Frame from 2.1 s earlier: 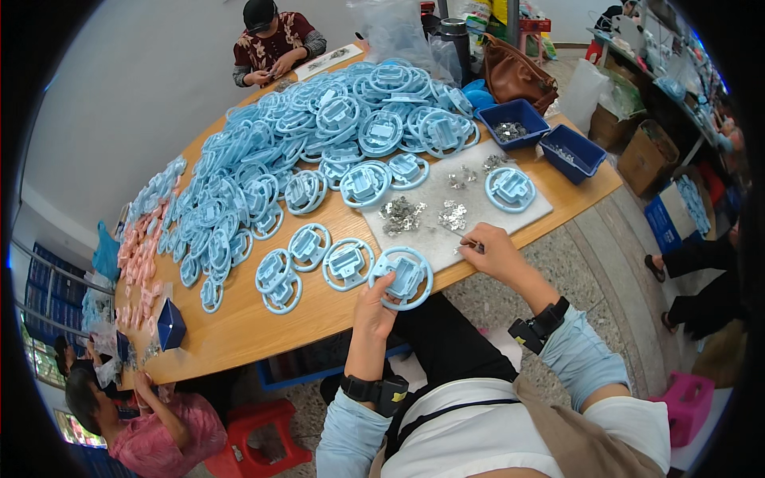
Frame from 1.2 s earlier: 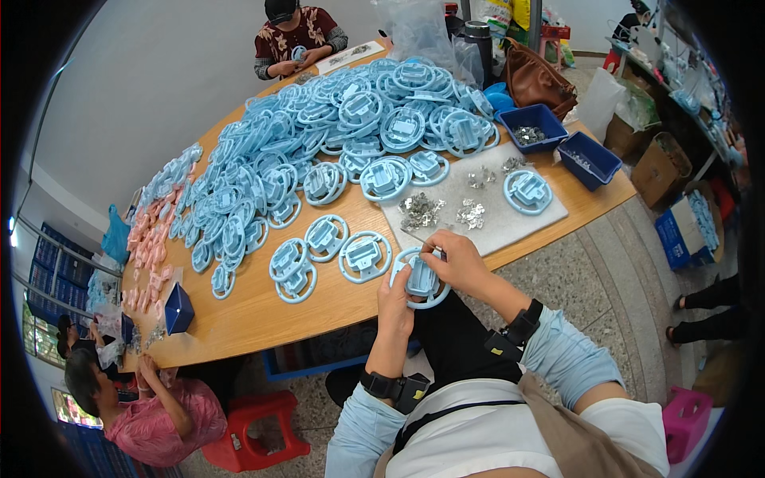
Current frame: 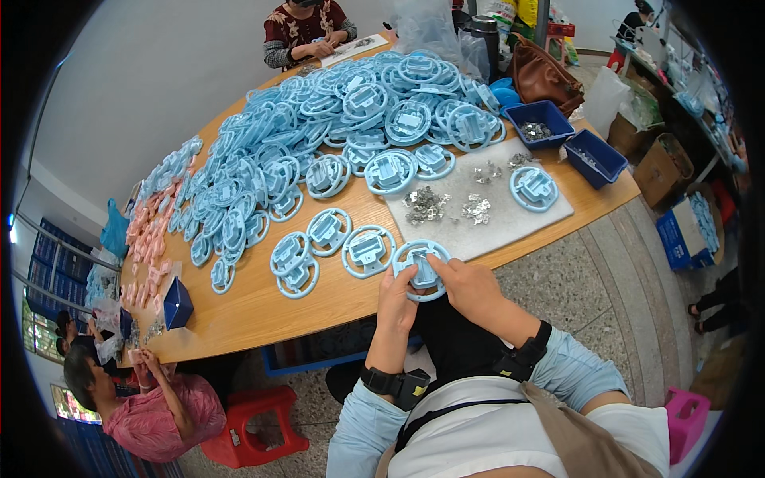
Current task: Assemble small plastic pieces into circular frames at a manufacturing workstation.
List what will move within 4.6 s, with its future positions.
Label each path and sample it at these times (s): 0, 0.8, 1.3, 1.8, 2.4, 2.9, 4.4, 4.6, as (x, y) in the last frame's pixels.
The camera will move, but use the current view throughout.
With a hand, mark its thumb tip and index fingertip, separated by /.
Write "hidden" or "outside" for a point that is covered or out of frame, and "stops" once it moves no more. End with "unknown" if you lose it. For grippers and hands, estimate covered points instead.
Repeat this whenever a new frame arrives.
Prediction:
light blue circular plastic frame: (422, 270) (429, 274) (428, 277) (420, 269) (422, 268) (422, 269) (361, 342) (382, 379)
thin metal hand tool with dark handle: (433, 252) (449, 248) (452, 249) (472, 173) (433, 244) (417, 246) hidden hidden
left hand: (414, 267)/(410, 253) (411, 266)/(416, 253) (416, 258)/(420, 255) (408, 252)/(412, 250) (410, 249)/(415, 248) (408, 249)/(415, 250) (335, 333)/(341, 329) (348, 338)/(349, 337)
right hand: (449, 281)/(434, 257) (450, 254)/(449, 233) (452, 260)/(442, 249) (483, 181)/(486, 182) (432, 252)/(423, 240) (433, 263)/(422, 250) (386, 293)/(390, 260) (382, 299)/(391, 268)

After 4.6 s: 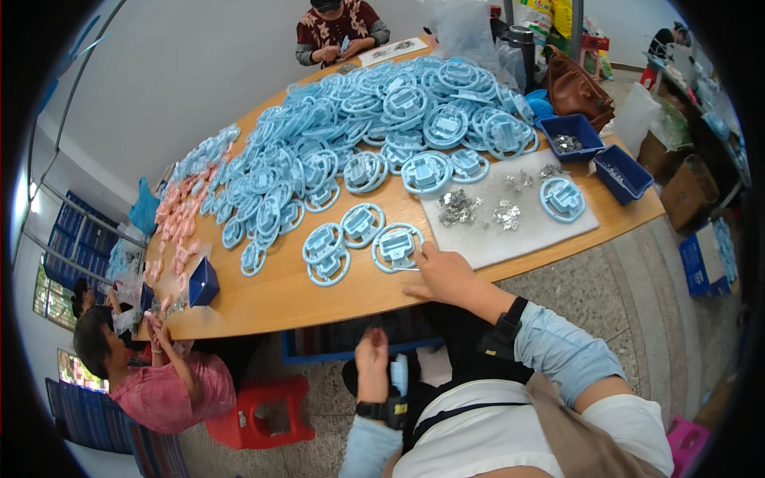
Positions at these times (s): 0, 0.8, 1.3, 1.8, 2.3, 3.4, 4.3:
light blue circular plastic frame: (399, 373) (417, 375) (408, 366) hidden hidden hidden hidden
light blue circular plastic frame: (398, 247) (398, 263) (404, 287) (413, 270) (485, 224) (522, 203) (509, 188)
thin metal hand tool with dark handle: hidden hidden (427, 316) (439, 289) (520, 239) (555, 218) (567, 310)
left hand: (371, 329)/(372, 328) (425, 386)/(415, 360) (410, 366)/(401, 360) (384, 335)/(376, 327) (348, 297)/(350, 295) (345, 295)/(342, 296) (345, 312)/(349, 313)
right hand: (411, 292)/(423, 263) (424, 296)/(427, 271) (437, 303)/(436, 296) (441, 286)/(439, 278) (512, 242)/(514, 237) (545, 221)/(548, 221) (561, 314)/(566, 316)

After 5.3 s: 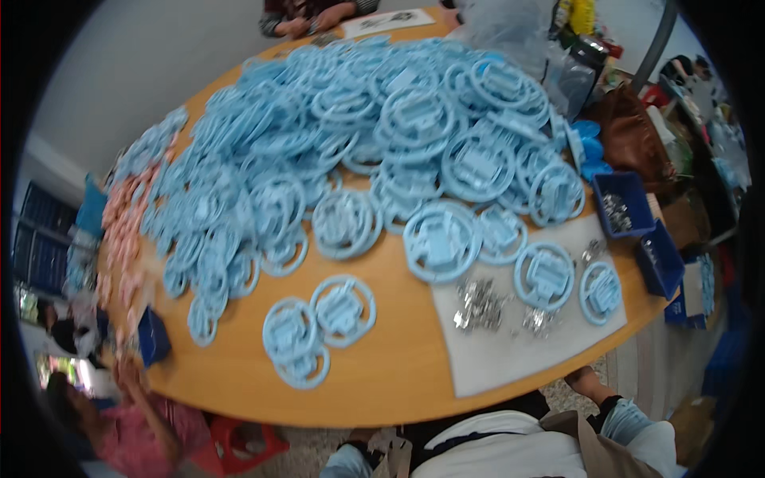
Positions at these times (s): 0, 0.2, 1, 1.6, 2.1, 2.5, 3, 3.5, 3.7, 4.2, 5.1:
thin metal hand tool with dark handle: (564, 379) (564, 378) (560, 393) (554, 372) (561, 383) (517, 385) (507, 395) (509, 394) (512, 390) (564, 392) hidden
large blue plastic crate: (316, 410) (312, 416) (323, 421) (331, 436) stops
left hand: (394, 394)/(389, 378) (395, 411)/(390, 401) (386, 435)/(381, 430) (377, 448)/(376, 447) (362, 445)/(361, 444) (374, 455)/(373, 454) (373, 454)/(371, 454) (374, 457)/(371, 456) (379, 462)/(377, 462) (367, 467)/(364, 466) (343, 460)/(338, 458)
right hand: (565, 378)/(566, 367) (560, 383)/(562, 381) (556, 398)/(557, 399) (548, 377)/(552, 376) (557, 389)/(555, 384) (527, 390)/(522, 386) (520, 396)/(516, 391) (522, 395)/(518, 388) (523, 392)/(519, 386) (559, 402)/(567, 408) (533, 444)/(536, 451)

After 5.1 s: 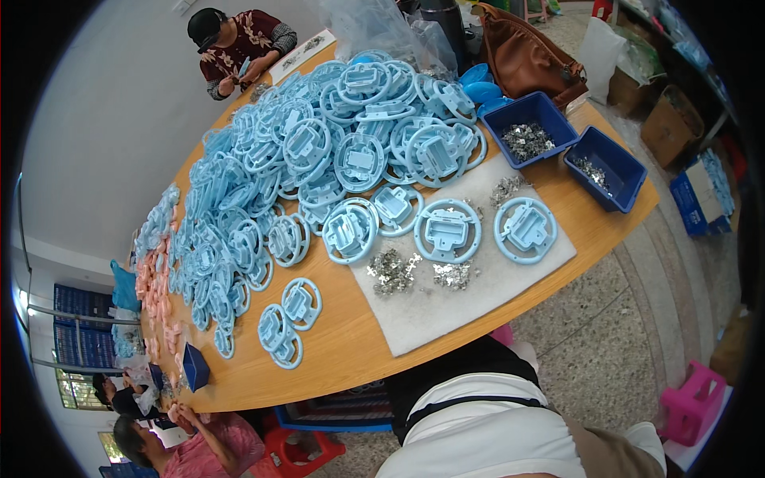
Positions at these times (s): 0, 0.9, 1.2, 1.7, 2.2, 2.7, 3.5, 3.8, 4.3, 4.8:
light blue circular plastic frame: (447, 232) (447, 232) (447, 232) (447, 232) (434, 228) (387, 309) (393, 329) (393, 332) (394, 333) (387, 329)
left hand: (368, 440)/(365, 439) (380, 453)/(377, 452) (383, 436)/(380, 434) (352, 383)/(360, 388) (357, 351)/(368, 344) (364, 302)/(380, 292) (388, 328)/(384, 307) (388, 330)/(386, 311) (387, 332)/(387, 313) (385, 331)/(381, 310)
right hand: (554, 401)/(559, 409) (562, 410)/(571, 409) (573, 405)/(581, 404) (488, 245)/(472, 221) (462, 239)/(426, 213) (431, 307)/(406, 285) (395, 307)/(396, 299) (394, 313)/(395, 303) (393, 315)/(393, 309) (401, 327)/(390, 311)

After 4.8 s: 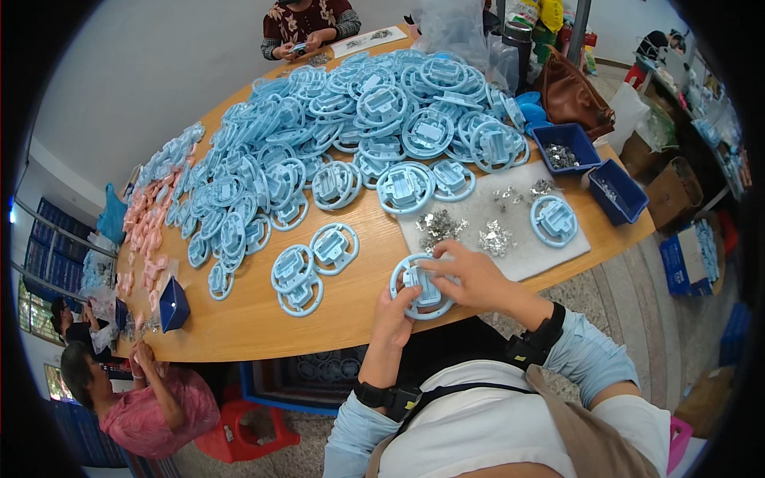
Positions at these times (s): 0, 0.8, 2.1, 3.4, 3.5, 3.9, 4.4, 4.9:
light blue circular plastic frame: (422, 287) (417, 282) (417, 284) (444, 285) (445, 285) (446, 280) stops
thin metal hand tool with dark handle: (428, 269) hidden (447, 269) (513, 252) (509, 256) (478, 247) (457, 258) (447, 269)
left hand: (419, 289)/(415, 270) (411, 281)/(408, 266) (410, 288)/(408, 271) (443, 281)/(437, 267) (443, 282)/(439, 267) (435, 272)/(438, 264) stops
right hand: (439, 285)/(430, 267) (443, 283)/(434, 253) (450, 277)/(445, 258) (515, 256)/(512, 252) (514, 260)/(511, 256) (467, 262)/(472, 259) (451, 264)/(453, 258) (458, 278)/(452, 265)

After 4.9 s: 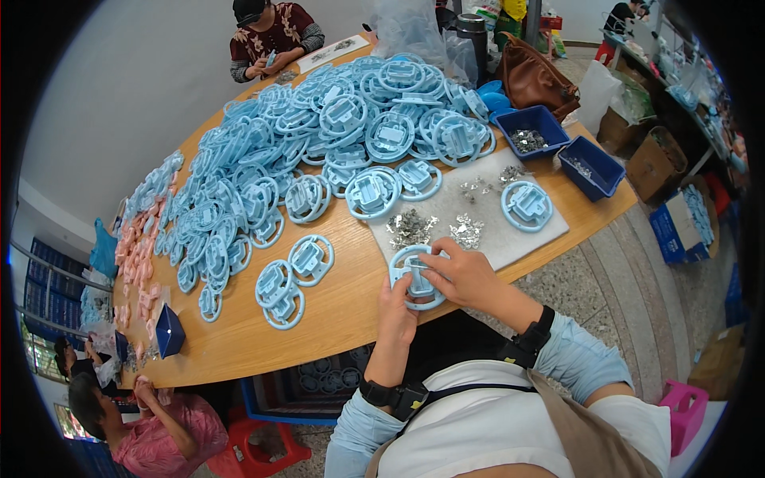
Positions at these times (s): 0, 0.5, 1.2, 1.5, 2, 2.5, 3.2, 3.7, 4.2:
thin metal hand tool with dark handle: (421, 266) (431, 264) (446, 262) (452, 260) (456, 265) (492, 181) (462, 218) (434, 252) (440, 248)
right hand: (433, 274)/(426, 262) (442, 287)/(425, 260) (446, 280)/(439, 253) (447, 268)/(437, 253) (451, 273)/(442, 260) (505, 193)/(506, 192) (446, 260)/(440, 254) (437, 265)/(430, 254) (438, 266)/(436, 250)

